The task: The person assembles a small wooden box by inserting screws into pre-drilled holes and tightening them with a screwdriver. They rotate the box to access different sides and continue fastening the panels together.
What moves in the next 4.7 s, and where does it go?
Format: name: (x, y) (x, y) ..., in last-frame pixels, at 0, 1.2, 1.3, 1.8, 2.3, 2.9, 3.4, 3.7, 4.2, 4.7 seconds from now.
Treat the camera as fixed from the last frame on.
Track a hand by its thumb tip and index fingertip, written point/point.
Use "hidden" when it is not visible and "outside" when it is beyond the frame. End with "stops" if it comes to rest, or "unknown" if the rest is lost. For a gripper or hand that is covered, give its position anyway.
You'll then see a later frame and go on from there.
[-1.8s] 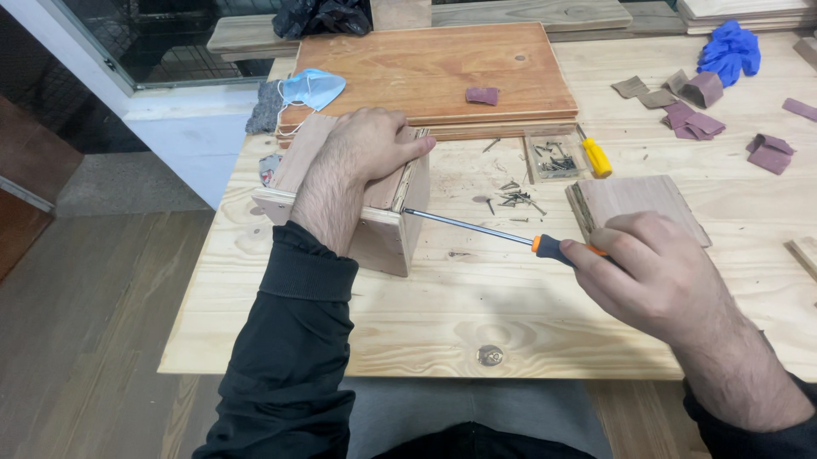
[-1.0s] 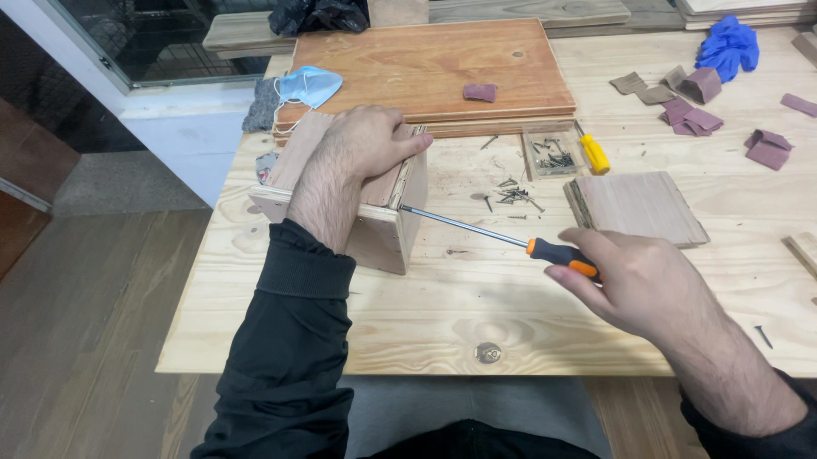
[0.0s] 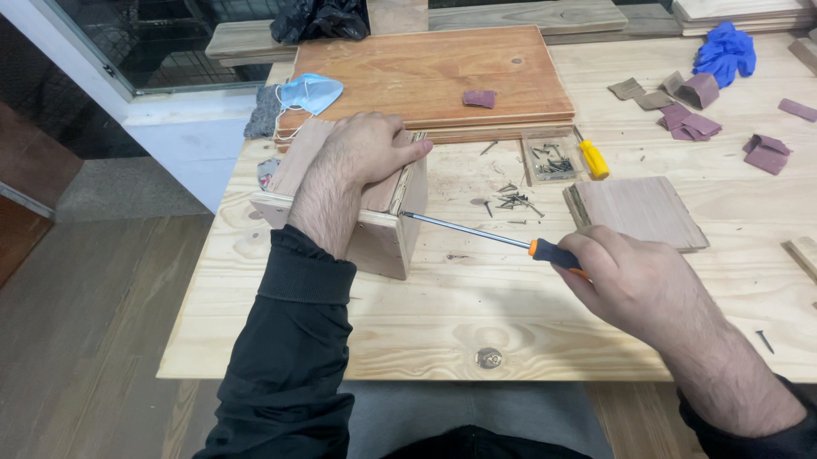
right hand: (561, 263)/(570, 241) (547, 246)/(567, 246) (545, 240)/(571, 253) (549, 248)/(567, 250) (549, 246)/(575, 253) (542, 259)/(563, 246) (542, 264)/(562, 253) (545, 257)/(561, 252) (549, 251)/(558, 244) (549, 245)/(564, 258)

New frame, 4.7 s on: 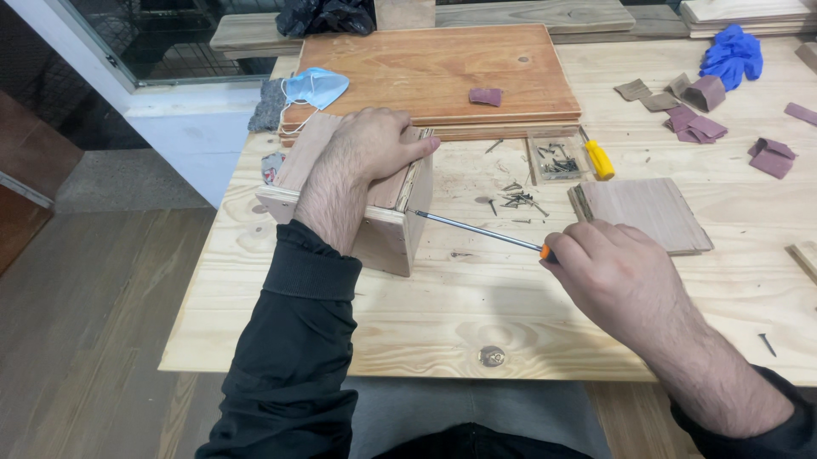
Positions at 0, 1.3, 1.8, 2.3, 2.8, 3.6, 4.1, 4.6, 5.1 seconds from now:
small plywood box: (356, 191) (357, 190) (355, 191) (351, 193) (351, 194) (356, 192) (377, 189) (392, 173) (391, 172)
black and orange screwdriver: (541, 250) (461, 293) (461, 293) (461, 293) (461, 293) (461, 293) (461, 293) (472, 297) (555, 257)
small dark screw: (419, 213) (415, 209) (467, 213) (505, 216) (524, 218) stops
left hand: (438, 141)/(402, 144) (438, 142)/(410, 134) (438, 140)/(410, 134) (437, 143)/(408, 134) (437, 140)/(406, 132) (302, 165)/(273, 168) (382, 243)/(327, 193) (426, 229)/(405, 196) (424, 233)/(398, 203)
right hand: (552, 245)/(568, 257) (417, 211)/(415, 212) (525, 200)/(524, 195) (500, 223)/(502, 212) (399, 257)/(384, 216) (406, 232)/(389, 202) (472, 206)/(474, 156) (516, 309)/(517, 289) (601, 280)/(598, 277)

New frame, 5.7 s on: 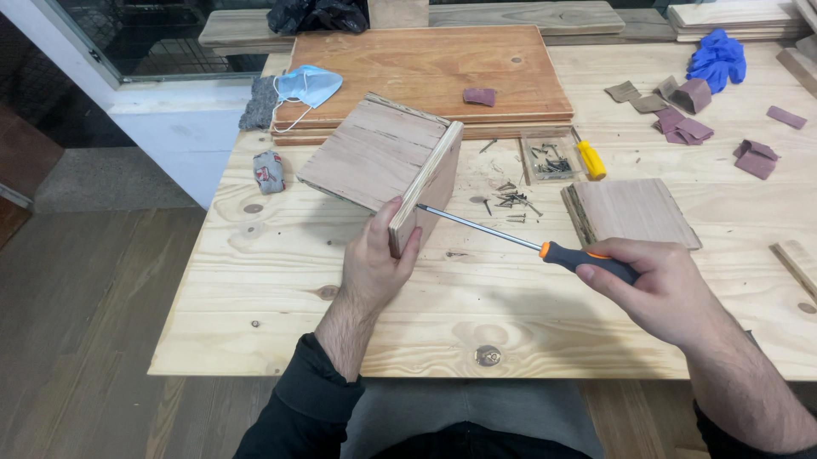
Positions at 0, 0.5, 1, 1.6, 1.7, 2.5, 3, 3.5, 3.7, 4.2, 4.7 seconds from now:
right hand: (585, 269)/(584, 269) (586, 271)/(585, 277) (581, 273)/(581, 299) (568, 281)/(591, 242) (568, 280)/(581, 235) (571, 270)/(585, 249) (572, 271)/(588, 237) (575, 272)/(588, 240) (573, 276)/(589, 251) (576, 270)/(584, 250) (579, 268)/(584, 254)

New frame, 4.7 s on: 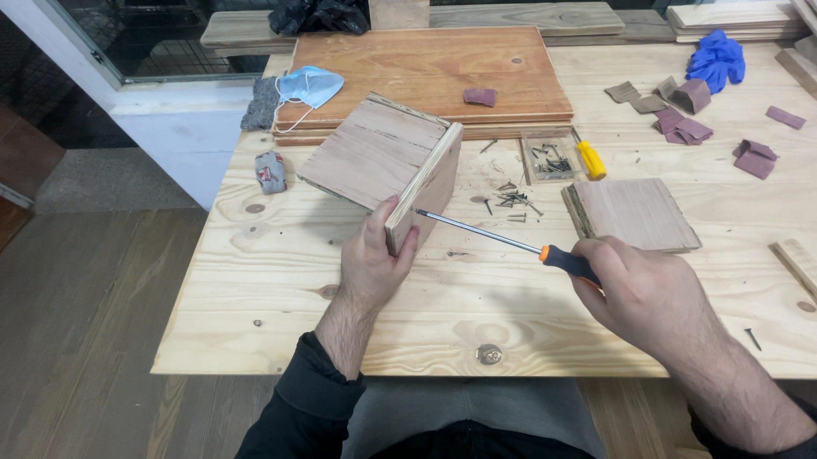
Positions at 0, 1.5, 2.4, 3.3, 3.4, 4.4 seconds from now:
black and orange screwdriver: (539, 251) (503, 285) (490, 285) (490, 285) (490, 285) (555, 197)
small dark screw: (419, 212) (418, 209) (417, 210) (518, 196) (521, 199) hidden
left hand: (413, 230)/(391, 201) (413, 232)/(395, 202) (413, 233)/(395, 201) (407, 236)/(352, 187) (411, 234)/(353, 181) (409, 231)/(374, 194)
right hand: (580, 269)/(585, 255) (530, 292)/(527, 273) (414, 217)/(416, 207) (524, 207)/(524, 201) (525, 211)/(525, 205) (597, 216)/(592, 208)

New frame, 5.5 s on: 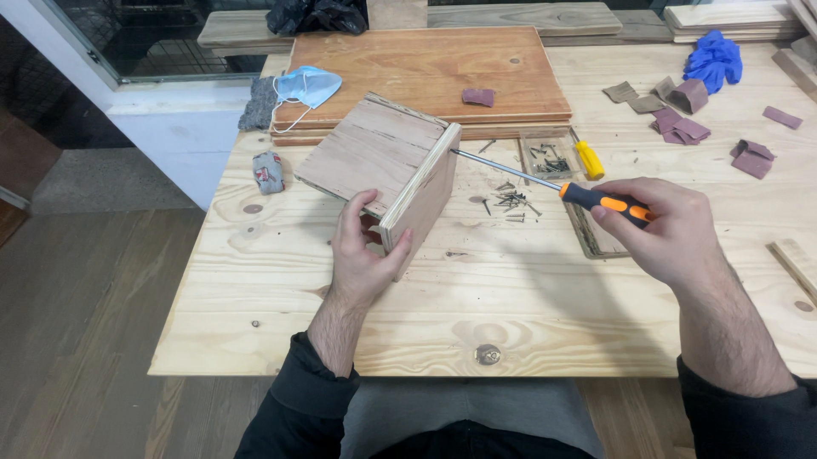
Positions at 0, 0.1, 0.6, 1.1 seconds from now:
right hand: (599, 210)/(597, 192) (599, 211)/(597, 194) (596, 218)/(591, 212) (590, 213)/(597, 199)

